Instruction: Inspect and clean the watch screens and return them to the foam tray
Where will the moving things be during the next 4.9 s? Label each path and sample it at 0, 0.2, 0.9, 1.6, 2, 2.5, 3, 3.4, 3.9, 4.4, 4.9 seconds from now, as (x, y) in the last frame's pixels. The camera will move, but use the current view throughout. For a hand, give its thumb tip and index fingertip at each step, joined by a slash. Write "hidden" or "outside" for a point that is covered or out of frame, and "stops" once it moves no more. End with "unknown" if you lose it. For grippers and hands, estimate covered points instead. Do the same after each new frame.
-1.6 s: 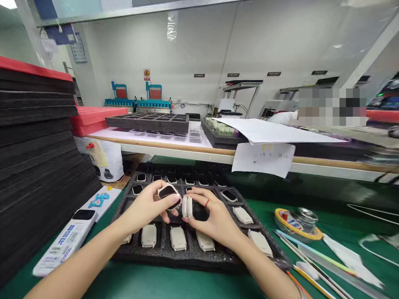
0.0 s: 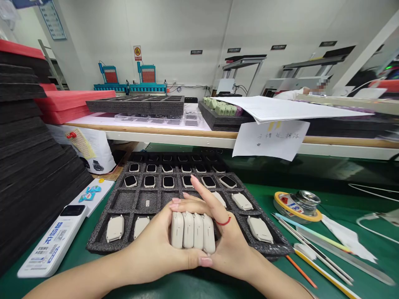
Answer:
left hand: (216, 263)/(200, 211) (218, 267)/(203, 211) (215, 263)/(204, 210) (206, 250)/(201, 216) (204, 252)/(211, 219) (219, 261)/(206, 216) (192, 231)/(200, 208) (197, 231)/(200, 207) (197, 229)/(198, 207) (210, 244)/(198, 207) (209, 249)/(195, 208)
right hand: (179, 258)/(194, 177) (176, 256)/(185, 185) (178, 253)/(192, 181) (225, 211)/(205, 168) (177, 262)/(185, 179) (188, 262)/(202, 175) (186, 244)/(201, 176) (185, 243)/(198, 178) (184, 242)/(194, 180) (179, 248)/(191, 185) (195, 266)/(198, 178)

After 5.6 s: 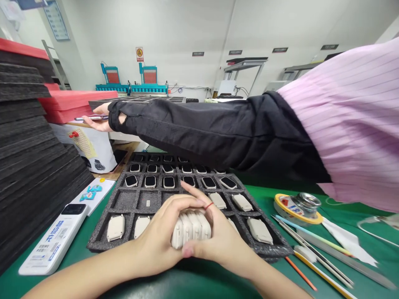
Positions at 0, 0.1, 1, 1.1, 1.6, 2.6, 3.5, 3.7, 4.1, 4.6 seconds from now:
stack of white smartwatch bodies: (191, 228) (193, 226) (188, 222) (188, 222) (184, 226) (185, 229) (181, 230) (180, 229) (179, 227) (178, 225)
clear screen protective film: hidden hidden hidden hidden hidden hidden (219, 197) (207, 184) (188, 222) (189, 227)
left hand: (205, 250)/(202, 207) (201, 246)/(197, 196) (206, 251)/(187, 191) (205, 250)/(196, 201) (202, 257)/(192, 205) (207, 250)/(198, 215) (174, 215)/(194, 214) (173, 214)/(192, 211) (173, 212)/(191, 212) (181, 216)/(187, 215)
right hand: (181, 257)/(182, 183) (176, 250)/(187, 178) (175, 238)/(177, 199) (174, 234)/(176, 201) (173, 241)/(186, 182) (209, 233)/(215, 222) (232, 193)/(233, 200) (223, 201)/(223, 192) (204, 253)/(186, 243) (178, 238)/(177, 203)

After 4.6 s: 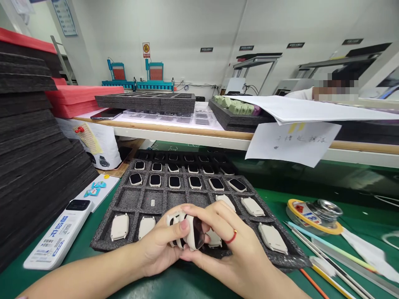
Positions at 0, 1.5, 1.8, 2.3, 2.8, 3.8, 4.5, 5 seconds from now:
stack of white smartwatch bodies: (187, 231) (183, 225) (186, 228) (186, 229) (185, 231) (186, 251) (184, 226) (187, 230)
white smartwatch body: (195, 233) hidden (203, 201) stops
white smartwatch body: hidden (188, 225) (190, 229) (190, 229) (191, 231) (179, 193) (177, 199) (177, 199)
clear screen protective film: hidden hidden (225, 201) (199, 219) (193, 231) hidden hidden hidden
left hand: (191, 221)/(196, 220) (184, 199)/(196, 220) (186, 202)/(202, 217) (185, 202)/(198, 219) (187, 203)/(199, 224) (210, 243)/(204, 249) (184, 196)/(196, 223) (188, 200)/(206, 223)
right hand: (186, 244)/(187, 207) (192, 229)/(194, 233) (236, 188)/(233, 196) (213, 229)/(205, 226) (187, 248)/(184, 216) (176, 201)/(177, 187) (190, 234)/(198, 236) (229, 199)/(230, 194)

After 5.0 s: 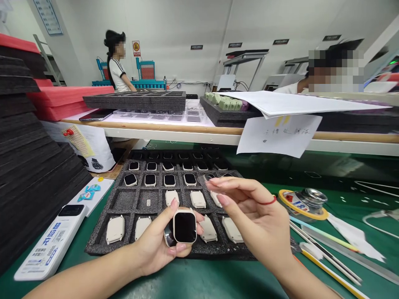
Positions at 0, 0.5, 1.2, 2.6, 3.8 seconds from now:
stack of white smartwatch bodies: (182, 228) (182, 226) (185, 231) (187, 263) (182, 224)
white smartwatch body: (185, 227) (186, 226) (190, 230) (146, 202) (146, 202)
clear screen protective film: (211, 181) (201, 202) (192, 229) hidden hidden
left hand: (181, 198)/(201, 219) (180, 197)/(196, 222) (184, 203)/(194, 227) (202, 247)/(201, 268) (180, 200)/(192, 215)
right hand: (220, 194)/(221, 189) (211, 216)/(205, 216) (181, 244)/(180, 203) (153, 199)/(149, 185) (189, 213)/(189, 217)

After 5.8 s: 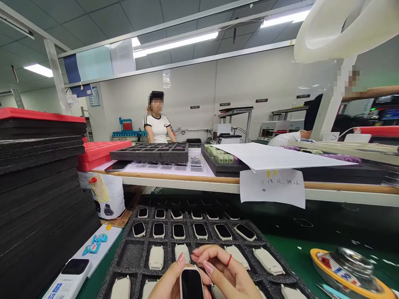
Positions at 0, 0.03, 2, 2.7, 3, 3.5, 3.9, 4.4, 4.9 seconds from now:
stack of white smartwatch bodies: (191, 284) (192, 284) (190, 286) (191, 285) (191, 284) (190, 283) (192, 285) (188, 287) (157, 252)
clear screen protective film: hidden hidden hidden (203, 258) (207, 258) (191, 282) (193, 282) hidden hidden
left hand: (185, 248)/(211, 283) (185, 248)/(211, 283) (183, 251)/(207, 274) (184, 248)/(207, 275) (184, 247)/(207, 274) (184, 249)/(199, 276) (188, 253)/(199, 283) (185, 247)/(200, 282) outside

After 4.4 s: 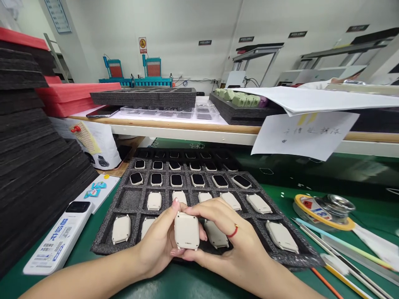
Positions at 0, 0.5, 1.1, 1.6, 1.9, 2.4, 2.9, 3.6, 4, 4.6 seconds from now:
stack of white smartwatch bodies: (186, 231) (154, 199) (129, 200) stops
stack of white smartwatch bodies: hidden hidden (174, 180) (196, 173) (202, 176) (224, 174) (241, 177) (188, 231) (198, 239) (197, 241)
left hand: (185, 197)/(198, 224) (221, 249)/(217, 277) (224, 274)/(223, 291) (229, 277)/(216, 292) (228, 276)/(214, 291) (230, 277)/(216, 289) (231, 273)/(217, 288) (210, 234)/(198, 212) (186, 204)/(201, 204) (220, 276)/(194, 197)
right hand: (184, 249)/(186, 211) (151, 202)/(152, 188) (171, 180)/(173, 173) (196, 180)/(191, 167) (202, 178)/(198, 168) (224, 176)/(218, 167) (234, 178)/(232, 171) (180, 243)/(172, 203) (175, 264)/(189, 187) (178, 264)/(198, 183)

